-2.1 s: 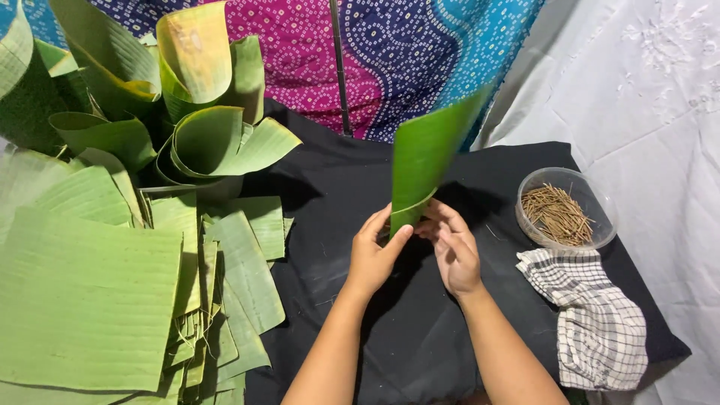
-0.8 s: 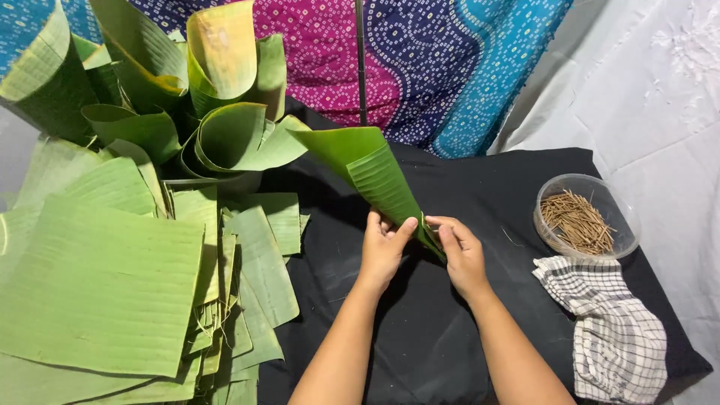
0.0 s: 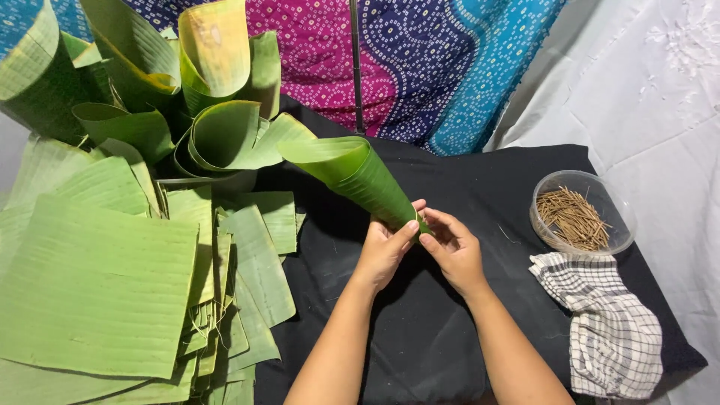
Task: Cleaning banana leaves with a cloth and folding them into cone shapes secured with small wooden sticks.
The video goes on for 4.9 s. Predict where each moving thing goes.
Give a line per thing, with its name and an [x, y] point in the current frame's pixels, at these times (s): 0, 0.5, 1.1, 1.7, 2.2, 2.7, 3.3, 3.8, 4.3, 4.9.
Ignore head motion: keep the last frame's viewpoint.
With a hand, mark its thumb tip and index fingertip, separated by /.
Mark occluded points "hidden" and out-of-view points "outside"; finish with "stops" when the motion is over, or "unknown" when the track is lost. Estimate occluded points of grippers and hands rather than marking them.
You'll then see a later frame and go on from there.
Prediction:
rolled banana leaf cone: [362, 180] [369, 165] [419, 235] [437, 288] [448, 289] [324, 193] [367, 172] [356, 195] [356, 200] [362, 209]
left hand: [414, 220]/[399, 203] [410, 220]/[391, 203] [429, 236]/[416, 215] [439, 258]/[441, 234] [453, 260]/[441, 230] [363, 203]/[354, 186] [388, 209]/[366, 191] [407, 219]/[382, 189] [397, 220]/[376, 198] [368, 217]/[363, 195]
right hand: [411, 237]/[420, 212] [405, 254]/[416, 216] [423, 244]/[427, 239] [429, 245]/[424, 231] [427, 249]/[415, 237] [418, 245]/[412, 227] [417, 244]/[414, 233] [428, 241]/[441, 207] [435, 237]/[448, 212] [440, 244]/[446, 246]

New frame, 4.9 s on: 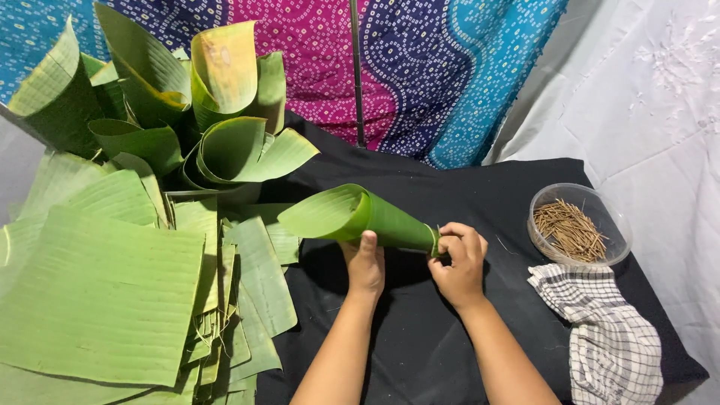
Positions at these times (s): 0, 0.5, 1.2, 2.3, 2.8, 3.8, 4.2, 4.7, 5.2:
rolled banana leaf cone: [360, 218] [353, 219] [392, 259] [251, 145] [207, 125] [157, 136] stops
bunch of pale banana leaf sheets: [107, 292] [107, 292] [107, 292] [107, 292] [107, 292] [107, 292] [107, 292] [107, 292] [98, 279]
left hand: [366, 226]/[361, 205] [362, 238]/[338, 208] [428, 302]/[417, 269] [156, 170]/[145, 141] [126, 149]/[123, 134] [105, 174]/[74, 141] [197, 400]/[190, 303] [214, 362]/[198, 288] [159, 334]/[176, 294]
right hand: [437, 252]/[442, 254] [413, 274]/[422, 229] [424, 287]/[438, 245] [318, 144]/[325, 138] [275, 130]/[287, 136] [253, 184]/[246, 133] [280, 300]/[274, 283] [243, 311]/[233, 290] [273, 306]/[265, 300]

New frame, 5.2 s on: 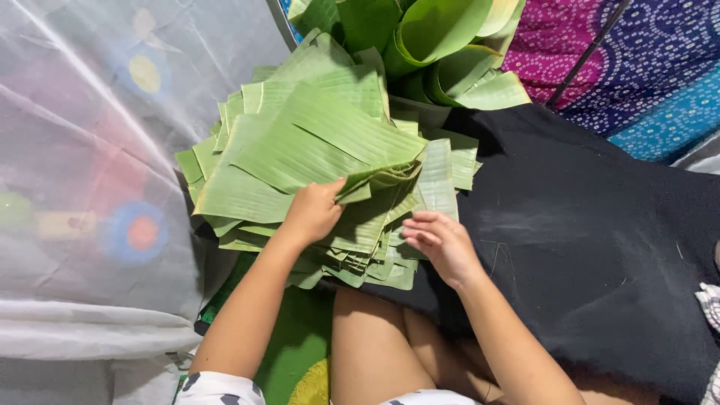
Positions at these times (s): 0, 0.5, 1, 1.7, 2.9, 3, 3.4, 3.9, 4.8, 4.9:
banana leaf sheet with brown edge: [366, 223] [357, 218] [358, 221] [526, 247] [549, 318] [569, 312] [571, 280] [590, 273] [581, 266] [576, 267]
white checkered cloth: [710, 308] [710, 308] [710, 308] [710, 308] [710, 308] outside outside [536, 272] [529, 256] [542, 254]
bunch of pale banana leaf sheets: [326, 146] [327, 143] [325, 143] [320, 169] stops
left hand: [332, 208]/[350, 183] [338, 176]/[341, 180] [342, 181]/[347, 185] [352, 260]/[368, 208] [477, 252]/[487, 250] [496, 236]/[507, 234] [489, 230]/[495, 222] [483, 245]/[484, 229] [490, 289]/[480, 224] [493, 292]/[481, 223]
right hand: [426, 222]/[418, 216] [403, 227]/[402, 218] [391, 214]/[392, 224] [632, 294]/[629, 284] outside [719, 368]/outside outside [497, 268]/[500, 241] [494, 257]/[497, 225] [510, 252]/[512, 222]

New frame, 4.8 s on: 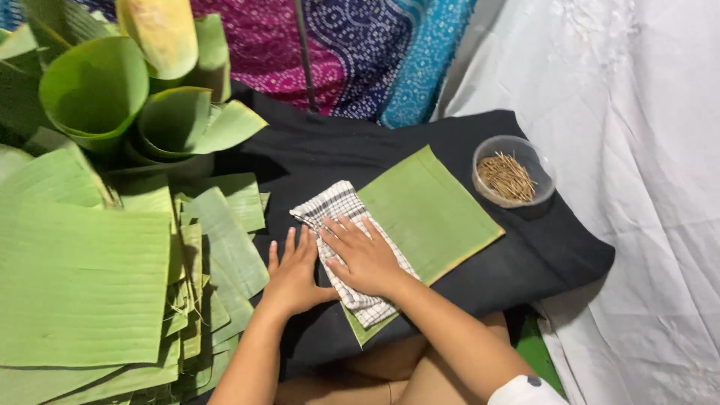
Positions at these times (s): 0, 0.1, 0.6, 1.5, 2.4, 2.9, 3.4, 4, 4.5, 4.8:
white checkered cloth: [352, 252] [362, 244] [374, 275] [374, 282] [442, 256] [442, 256] [442, 256] [442, 256] [431, 267] [376, 278]
clear plastic tub of wooden sticks: [513, 171] [513, 171] [513, 171] [513, 171] [510, 180] [506, 169] [535, 166] stops
left hand: [341, 296]/[310, 238] [344, 298]/[311, 236] [344, 298]/[310, 239] [329, 267]/[309, 236] [448, 178]/[450, 162] [460, 153]/[459, 138] [445, 164]/[446, 144] [514, 263]/[506, 233] [356, 288]/[340, 264] [345, 284]/[336, 274]
right hand: [330, 265]/[322, 233] [341, 253]/[334, 223] [343, 288]/[337, 253] [349, 295]/[342, 259] [567, 168]/[536, 164] [557, 136]/[532, 134] [557, 181]/[547, 171] [535, 227]/[537, 204] [412, 251]/[408, 221] [348, 272]/[336, 246]

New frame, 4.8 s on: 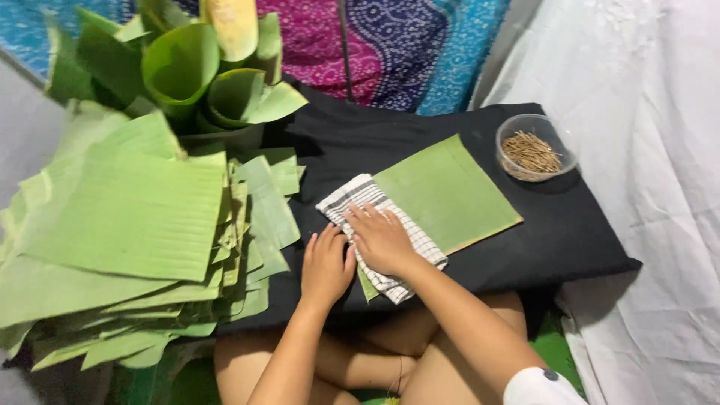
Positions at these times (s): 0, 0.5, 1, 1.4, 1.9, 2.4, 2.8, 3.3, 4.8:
banana leaf sheet with brown edge: [428, 208] [409, 216] [411, 215] [420, 211] [420, 209] [415, 183] [413, 225] [420, 219] [401, 226]
white checkered cloth: [378, 236] [430, 191] [481, 206] [405, 262] [533, 227] [677, 247] [578, 233] [376, 255] [445, 222]
left hand: [353, 248]/[347, 240] [351, 252]/[349, 243] [353, 250]/[352, 245] [353, 250]/[352, 246] [381, 318]/[379, 271] [314, 207]/[328, 213] [309, 212]/[315, 216] [354, 284]/[330, 253] [355, 273]/[329, 247]
right hand: [357, 239]/[348, 217] [406, 185]/[409, 170] [454, 200]/[455, 178] [375, 272]/[376, 243] [564, 214]/[559, 206] outside/[717, 206] [630, 234]/[619, 216] [346, 271]/[335, 244] [410, 224]/[406, 194]

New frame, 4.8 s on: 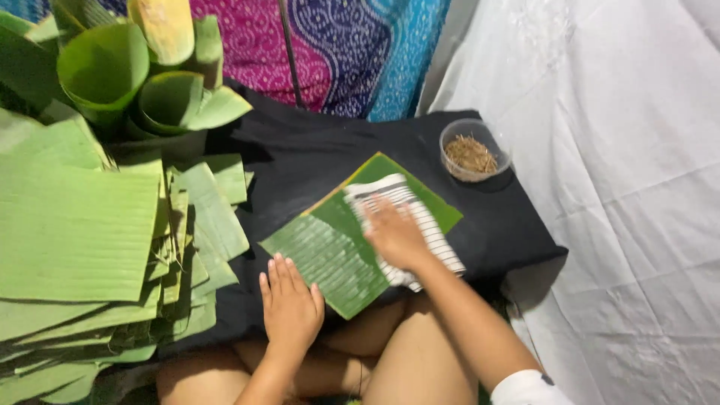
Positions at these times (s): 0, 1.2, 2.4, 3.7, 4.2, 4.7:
banana leaf sheet with brown edge: [360, 236] [373, 225] [367, 224] [357, 253] [343, 263] [346, 279]
white checkered cloth: [402, 231] [320, 253] [516, 224] [520, 235] stops
left hand: [314, 288]/[286, 263] [315, 288]/[285, 261] [333, 297]/[353, 271] [267, 271]/[275, 263] [265, 273]/[267, 255] [269, 260]/[266, 251]
right hand: [368, 234]/[364, 203] [290, 259]/[278, 236] [465, 224]/[464, 197] [465, 186]/[412, 219] [433, 208]/[421, 214] [374, 280]/[390, 289]

